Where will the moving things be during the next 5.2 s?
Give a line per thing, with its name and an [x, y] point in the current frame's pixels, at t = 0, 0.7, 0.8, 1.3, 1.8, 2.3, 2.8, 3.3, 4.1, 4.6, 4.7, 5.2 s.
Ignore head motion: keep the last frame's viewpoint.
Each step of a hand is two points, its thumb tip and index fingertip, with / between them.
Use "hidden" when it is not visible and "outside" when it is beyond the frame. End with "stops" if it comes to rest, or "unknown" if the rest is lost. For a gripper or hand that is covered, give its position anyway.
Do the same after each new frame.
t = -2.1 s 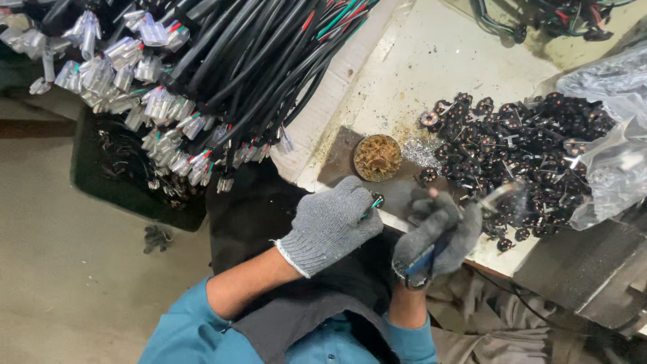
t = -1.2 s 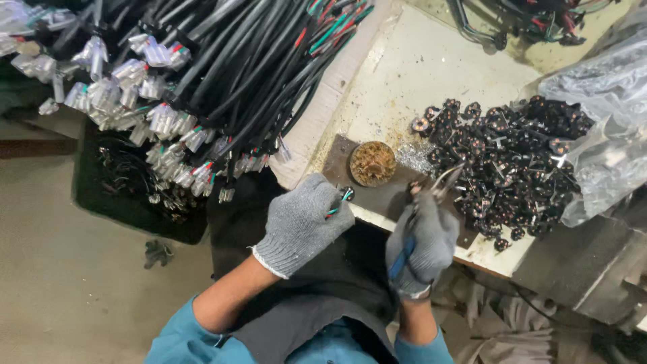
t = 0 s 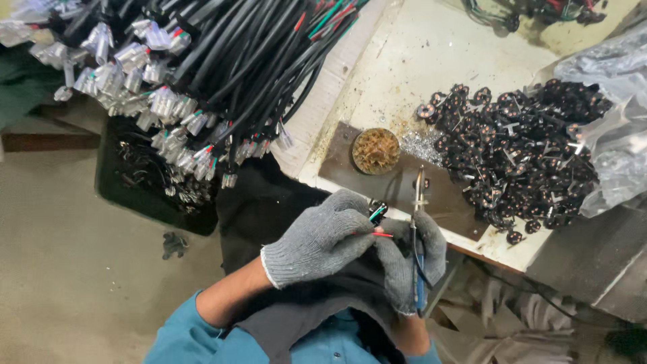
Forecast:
blue-handled soldering iron: [419, 241] [444, 227] [438, 223] [431, 218] [392, 216] [394, 217] [393, 221] [398, 221] [416, 246] [403, 253] [401, 255] [425, 244]
black cable with red and green wires: [372, 222] [351, 194] [349, 177] [345, 182] [359, 192] [356, 194] [362, 194] stops
left hand: [369, 243]/[366, 228] [353, 195]/[346, 191] [351, 181]/[340, 179] [352, 191]/[339, 188] [357, 194]/[348, 190] [355, 193]/[345, 191] [357, 193]/[358, 188] [363, 204]/[356, 191] [371, 209]/[358, 196] stops
right hand: [386, 241]/[425, 218] [407, 213]/[453, 205] [404, 211]/[446, 202] [402, 211]/[431, 201] [362, 206]/[388, 196] [360, 206]/[385, 195] [365, 208]/[383, 192] [376, 200]/[385, 199] [408, 238]/[406, 222] [393, 246]/[397, 232] [398, 243]/[399, 230] [408, 239]/[408, 222]

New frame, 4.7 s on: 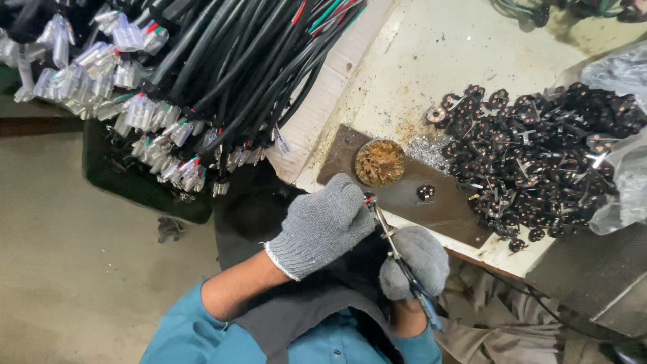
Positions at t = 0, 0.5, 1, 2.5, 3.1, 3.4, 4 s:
blue-handled soldering iron: [401, 263] [426, 251] [420, 258] [420, 253] [469, 241] [455, 238] [459, 204]
black cable with red and green wires: [366, 201] [367, 201] [370, 202] [368, 202] [368, 201] [369, 200] [347, 192]
left hand: [370, 214]/[354, 207] [370, 213]/[354, 206] [373, 217]/[357, 206] [372, 218]/[360, 204] [370, 214]/[356, 205] [371, 209]/[358, 202] [352, 203]/[337, 197]
right hand: [398, 251]/[400, 235] [408, 246]/[409, 228] [409, 249]/[414, 231] [406, 244]/[401, 229] [478, 260]/[517, 256] [433, 216]/[444, 207] [447, 203]/[454, 189]

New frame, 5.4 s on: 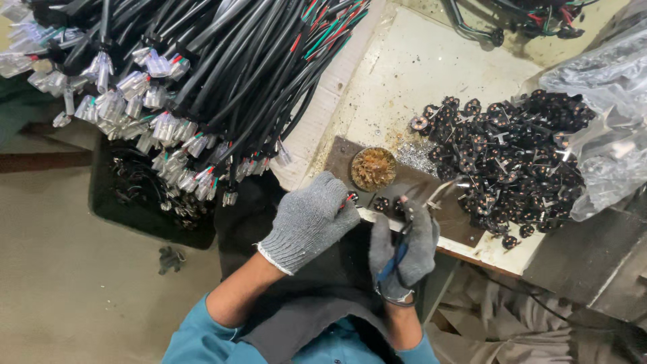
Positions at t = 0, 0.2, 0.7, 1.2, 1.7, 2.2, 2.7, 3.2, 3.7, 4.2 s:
blue-handled soldering iron: [412, 227] [421, 221] [396, 225] [420, 216] [422, 216] [490, 271] [448, 244] [416, 250] [424, 245] [421, 244]
black cable with red and green wires: [346, 201] [348, 200] [344, 201] [341, 299] hidden hidden hidden hidden hidden hidden
black cable with red and green wires: hidden hidden hidden hidden hidden [294, 77] [284, 36] [354, 241] [375, 241] [371, 249]
small round black connector: [400, 205] [406, 206] hidden hidden hidden [419, 194] stops
left hand: [355, 210]/[338, 203] [355, 210]/[338, 203] [355, 203]/[341, 198] [318, 279]/[337, 269] [422, 64]/[403, 45] [292, 74]/[287, 77] [290, 85]/[289, 77] [349, 248]/[352, 242] [367, 249]/[366, 244] [363, 249]/[356, 251]
right hand: [384, 214]/[408, 203] [401, 212]/[420, 200] [400, 211]/[407, 193] [409, 214]/[422, 200] [410, 210]/[427, 197] [465, 252]/[486, 242] [424, 229]/[442, 212] [401, 249]/[435, 229] [389, 247]/[424, 220] [383, 246]/[417, 222]

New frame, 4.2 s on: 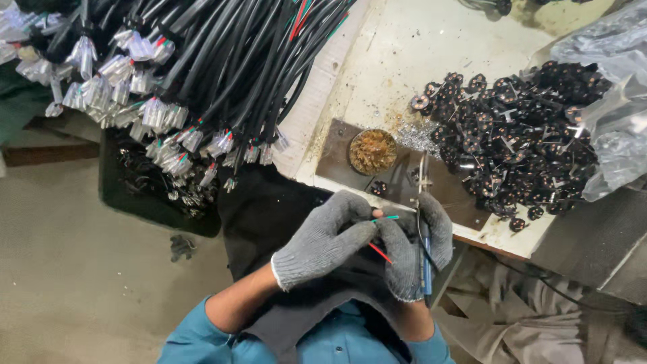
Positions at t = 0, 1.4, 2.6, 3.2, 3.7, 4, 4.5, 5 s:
blue-handled soldering iron: [423, 224] [398, 210] [404, 246] [410, 244] [429, 239] [424, 240] [407, 244] [414, 241]
black cable with red and green wires: [372, 231] [345, 189] [359, 197] [364, 192] stops
small round black connector: [379, 188] [372, 185] stops
left hand: [363, 230]/[357, 232] [359, 184]/[342, 184] [370, 206]/[356, 199] stops
right hand: [384, 227]/[418, 202] [385, 193]/[389, 185] [396, 240]/[403, 226] [401, 233]/[401, 222] [419, 236]/[422, 219] [411, 234]/[415, 218] [400, 234]/[403, 221] [401, 230]/[402, 219]

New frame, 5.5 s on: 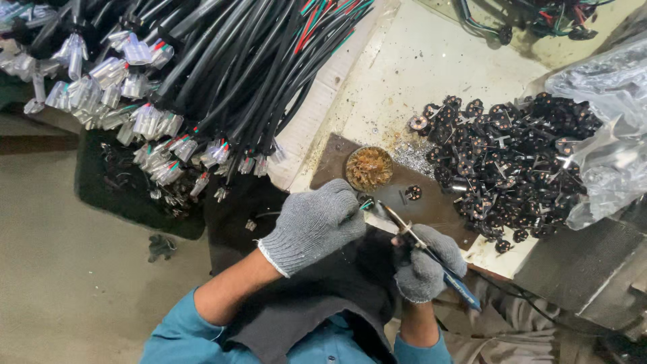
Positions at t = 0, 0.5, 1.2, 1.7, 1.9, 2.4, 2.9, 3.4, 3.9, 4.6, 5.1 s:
blue-handled soldering iron: [427, 253] [480, 256] [433, 242] [436, 243] [439, 242] [376, 228] [476, 278] [405, 255] [410, 252] [420, 250] [411, 244]
black cable with red and green wires: [361, 206] [361, 206] [363, 206] [361, 208] [361, 207] [354, 216] [353, 216] [361, 234] [367, 252] [369, 241] [366, 235]
small round black connector: [366, 201] [366, 201] [367, 202] [367, 202] [367, 201] [365, 205] [364, 208] [365, 219] [369, 225] [374, 233] [373, 227]
left hand: [363, 219]/[349, 213] [363, 216]/[350, 214] [364, 218]/[348, 214] [364, 218]/[347, 213] [363, 217]/[348, 212] [360, 218]/[351, 210] [358, 223]/[349, 212] [359, 257]/[359, 239] [365, 256]/[357, 250] [365, 259]/[361, 246] [359, 250]/[355, 237]
right hand: [412, 243]/[409, 233] [444, 233]/[468, 225] [424, 239]/[440, 221] [426, 234]/[442, 215] [427, 243]/[441, 216] [363, 237]/[384, 206] [424, 261]/[446, 223] [379, 248]/[404, 245] [374, 261]/[410, 240] [378, 249]/[420, 235] [373, 242]/[414, 222]

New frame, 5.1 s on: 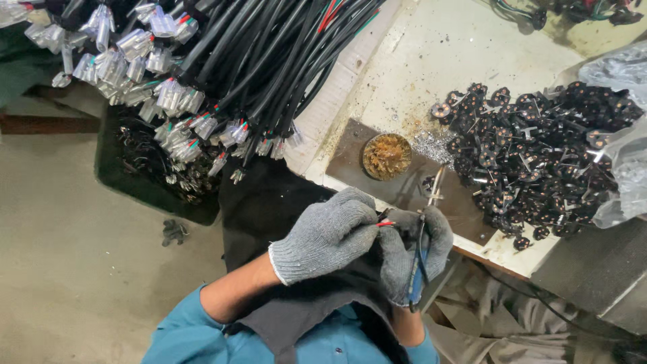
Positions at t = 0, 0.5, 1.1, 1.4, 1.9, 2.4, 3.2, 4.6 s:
blue-handled soldering iron: [425, 235] [432, 241] [407, 234] [403, 223] [404, 225] [409, 230] [400, 221] [414, 230]
black cable with red and green wires: [379, 223] [374, 220] [368, 202] [359, 186] [364, 189] [365, 195] [361, 189] [372, 196]
small round black connector: [387, 214] [385, 215] [381, 209] [379, 200] [381, 201] [382, 203] [377, 200] [376, 193]
left hand: [372, 237]/[369, 224] [368, 231]/[365, 220] [363, 203]/[360, 197] [364, 184]/[355, 184] [376, 192]/[360, 186] [368, 197]/[358, 194] [364, 197]/[353, 184] [373, 208]/[359, 198]
right hand: [386, 231]/[429, 212] [385, 230]/[429, 218] [366, 218]/[396, 203] [364, 212]/[390, 196] [365, 213]/[392, 204] [369, 215]/[393, 201] [363, 209]/[389, 195] [403, 225]/[413, 213]

